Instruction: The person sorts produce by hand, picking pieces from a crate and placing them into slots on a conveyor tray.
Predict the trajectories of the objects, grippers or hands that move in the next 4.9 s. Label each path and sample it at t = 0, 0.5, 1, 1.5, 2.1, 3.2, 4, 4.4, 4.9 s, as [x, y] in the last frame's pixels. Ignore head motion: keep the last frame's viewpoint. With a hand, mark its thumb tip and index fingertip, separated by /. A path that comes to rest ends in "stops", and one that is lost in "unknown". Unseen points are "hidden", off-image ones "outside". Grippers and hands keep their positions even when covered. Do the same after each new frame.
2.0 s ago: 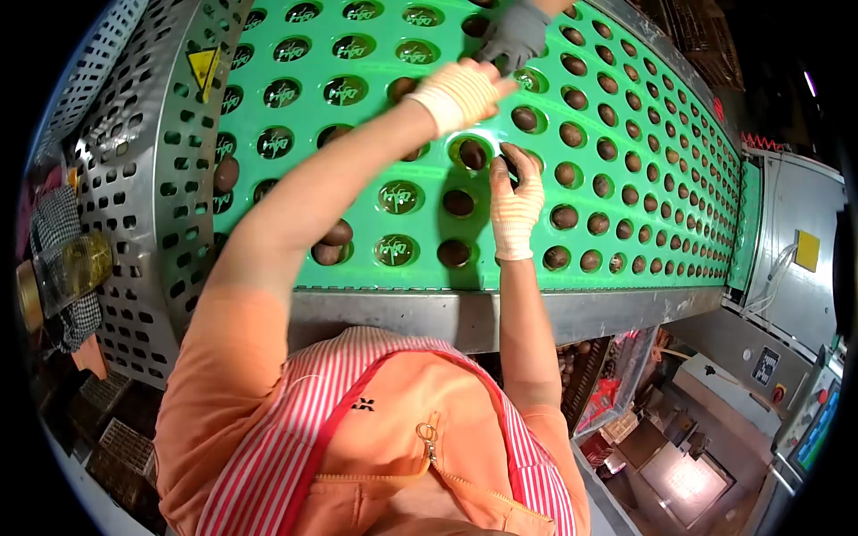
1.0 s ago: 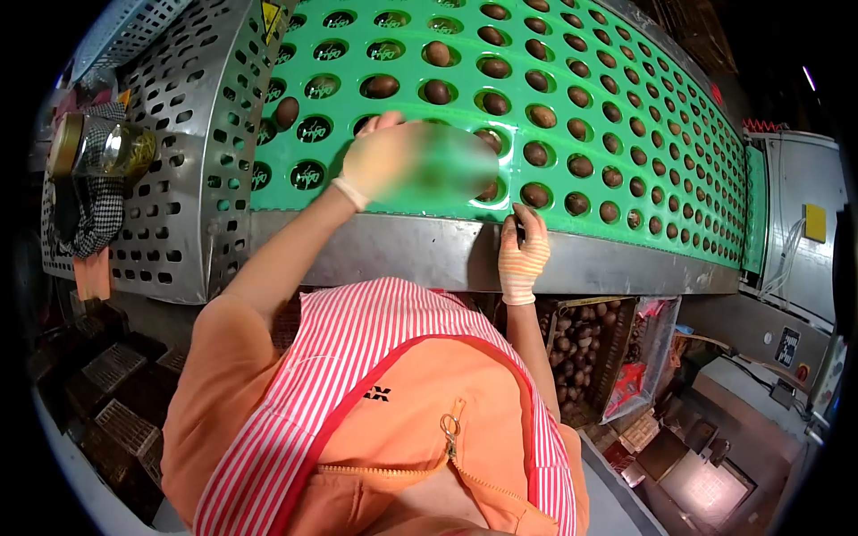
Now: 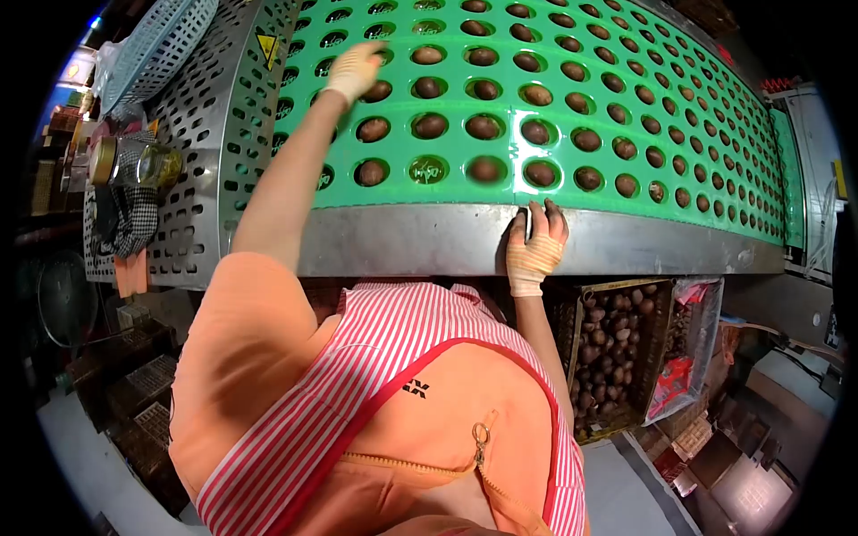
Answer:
left hand: [379, 57]/[384, 42] [330, 123]/[322, 106] [601, 336]/[625, 339] [601, 326]/[612, 326] [610, 341]/[630, 321] [333, 111]/[323, 86] [336, 152]/[321, 126] [320, 146]/[316, 125] [337, 116]/[323, 94]
right hand: [523, 217]/[533, 203] [574, 302]/[586, 293] [593, 338]/[610, 334] [590, 337]/[604, 331] [576, 356]/[588, 349] [500, 135]/[508, 129] [328, 45]/[312, 30] [399, 49]/[390, 24] [607, 279]/[611, 268]

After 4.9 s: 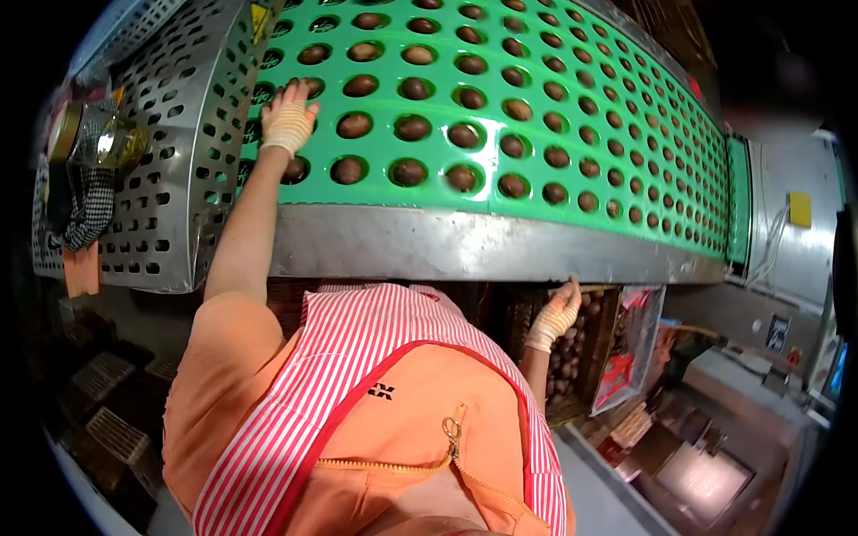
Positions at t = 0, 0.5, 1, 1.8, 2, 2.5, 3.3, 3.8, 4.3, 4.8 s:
left hand: [314, 105]/[303, 80] [430, 172]/[436, 140] [458, 107]/[480, 96] [556, 158]/[557, 120] [546, 150]/[547, 115] [565, 232]/[581, 205] [572, 321]/[597, 315] [567, 320]/[591, 314] [549, 312]/[569, 312] [548, 310]/[566, 309]
right hand: [564, 286]/[568, 276] [535, 368]/[540, 364] [541, 367]/[542, 365] [539, 368]/[542, 366] [539, 368]/[543, 368] [564, 392]/[574, 394] [556, 363]/[571, 361] [538, 379]/[543, 375] [551, 352]/[552, 353] [543, 339]/[539, 340]

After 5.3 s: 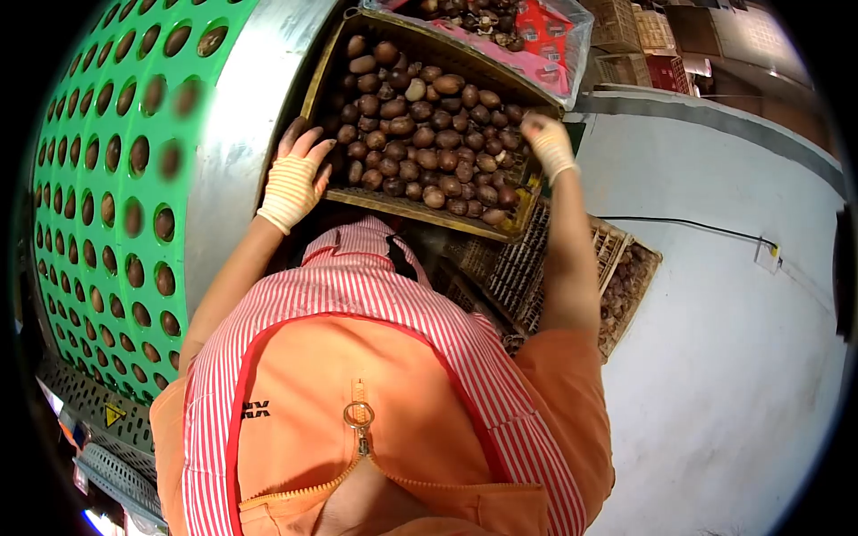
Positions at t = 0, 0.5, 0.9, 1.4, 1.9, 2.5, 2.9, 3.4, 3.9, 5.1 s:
handful of brown eggs: hidden hidden hidden hidden hidden [400, 176] [367, 196] [364, 241] [384, 221] [136, 362]
right hand: [520, 124]/[522, 120] [499, 163]/[502, 155] [532, 91]/[553, 70] [444, 144]/[466, 128] [468, 134]/[482, 116] [414, 178]/[418, 162] [376, 197]/[382, 182] [366, 222]/[355, 217] [373, 255]/[375, 203] [139, 305]/[134, 284]

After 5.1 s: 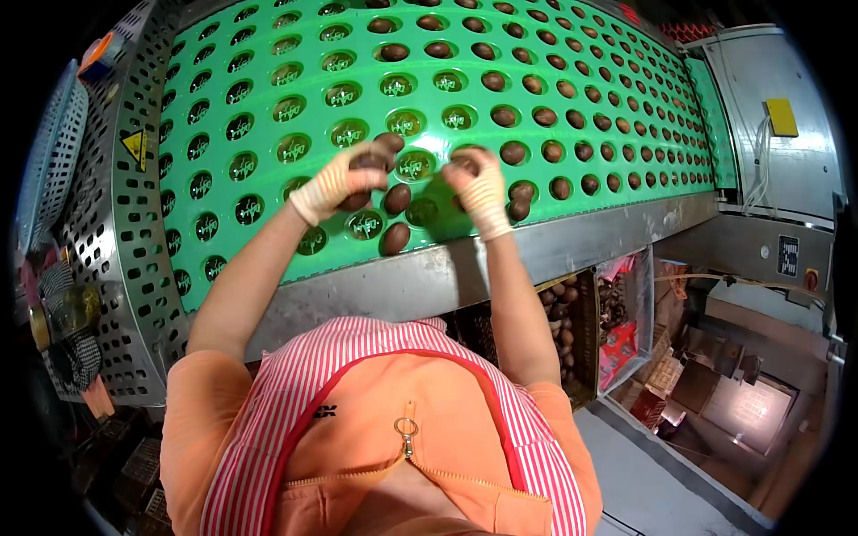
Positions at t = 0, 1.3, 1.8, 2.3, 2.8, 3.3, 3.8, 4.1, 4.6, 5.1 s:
left hand: [383, 182]/[392, 166] [375, 141]/[372, 120] [441, 176]/[448, 153] [501, 150]/[510, 127] [498, 123]/[502, 115] [525, 158]/[532, 143] [520, 123]/[516, 113] [532, 148]/[537, 124] [543, 251]/[557, 230] [589, 301]/[611, 275]
right hand: [436, 173]/[446, 160] [492, 195]/[497, 169] [486, 206]/[486, 188] [499, 230]/[510, 212] [522, 240]/[532, 228] [551, 238]/[559, 227] [552, 238]/[560, 229] [550, 240]/[559, 230] [553, 272]/[559, 261] [602, 332]/[606, 329]

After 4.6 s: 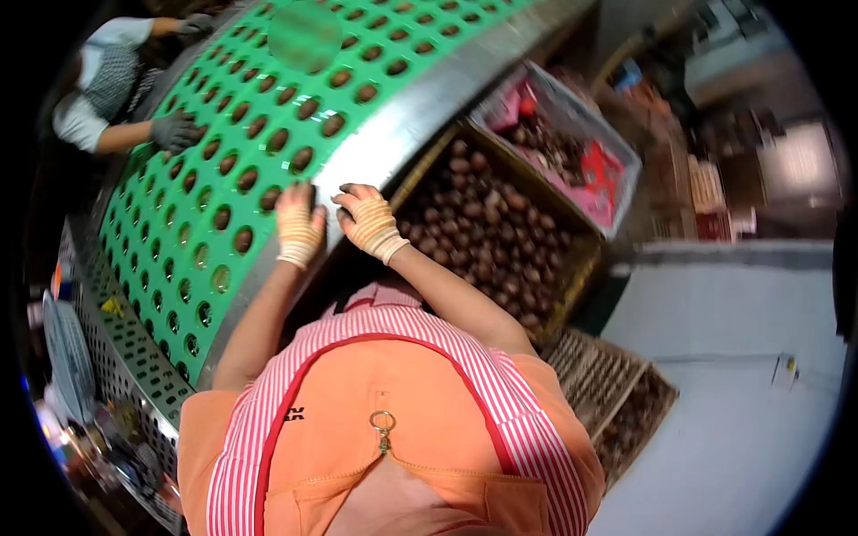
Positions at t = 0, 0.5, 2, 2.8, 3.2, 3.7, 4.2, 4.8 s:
handful of brown eggs: hidden hidden [472, 224] [470, 260] [473, 249] [486, 242] [445, 221] [190, 271]
left hand: [320, 207]/[311, 182] [463, 192]/[464, 149] [464, 246]/[472, 203] [456, 274]/[469, 225] [465, 266]/[475, 223] [488, 244]/[474, 219] [439, 248]/[435, 202] [199, 278]/[183, 268]
right hand: [342, 213]/[336, 200] [523, 207]/[534, 199] [478, 214]/[482, 217] [474, 233]/[458, 241] [484, 231]/[466, 240] [496, 224]/[482, 237] [460, 198]/[443, 187] [170, 265]/[179, 256]

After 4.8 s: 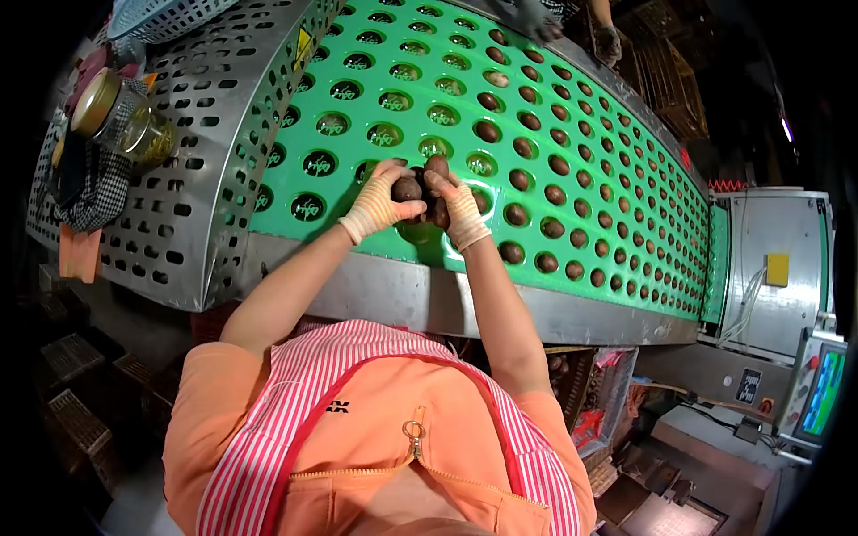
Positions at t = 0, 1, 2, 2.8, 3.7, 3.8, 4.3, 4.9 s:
left hand: [419, 209]/[412, 171] [395, 106]/[412, 93] [389, 156]/[413, 135] [429, 216]/[446, 185] [549, 387]/[564, 378] [540, 384]/[552, 377] [516, 369]/[535, 352] [521, 371]/[532, 360]
right hand: [432, 171]/[427, 164] [433, 173]/[435, 149] [473, 283]/[484, 268] [479, 285]/[491, 275] [524, 391]/[522, 394] [522, 394]/[524, 395] [537, 417]/[547, 416] [519, 412]/[535, 402]

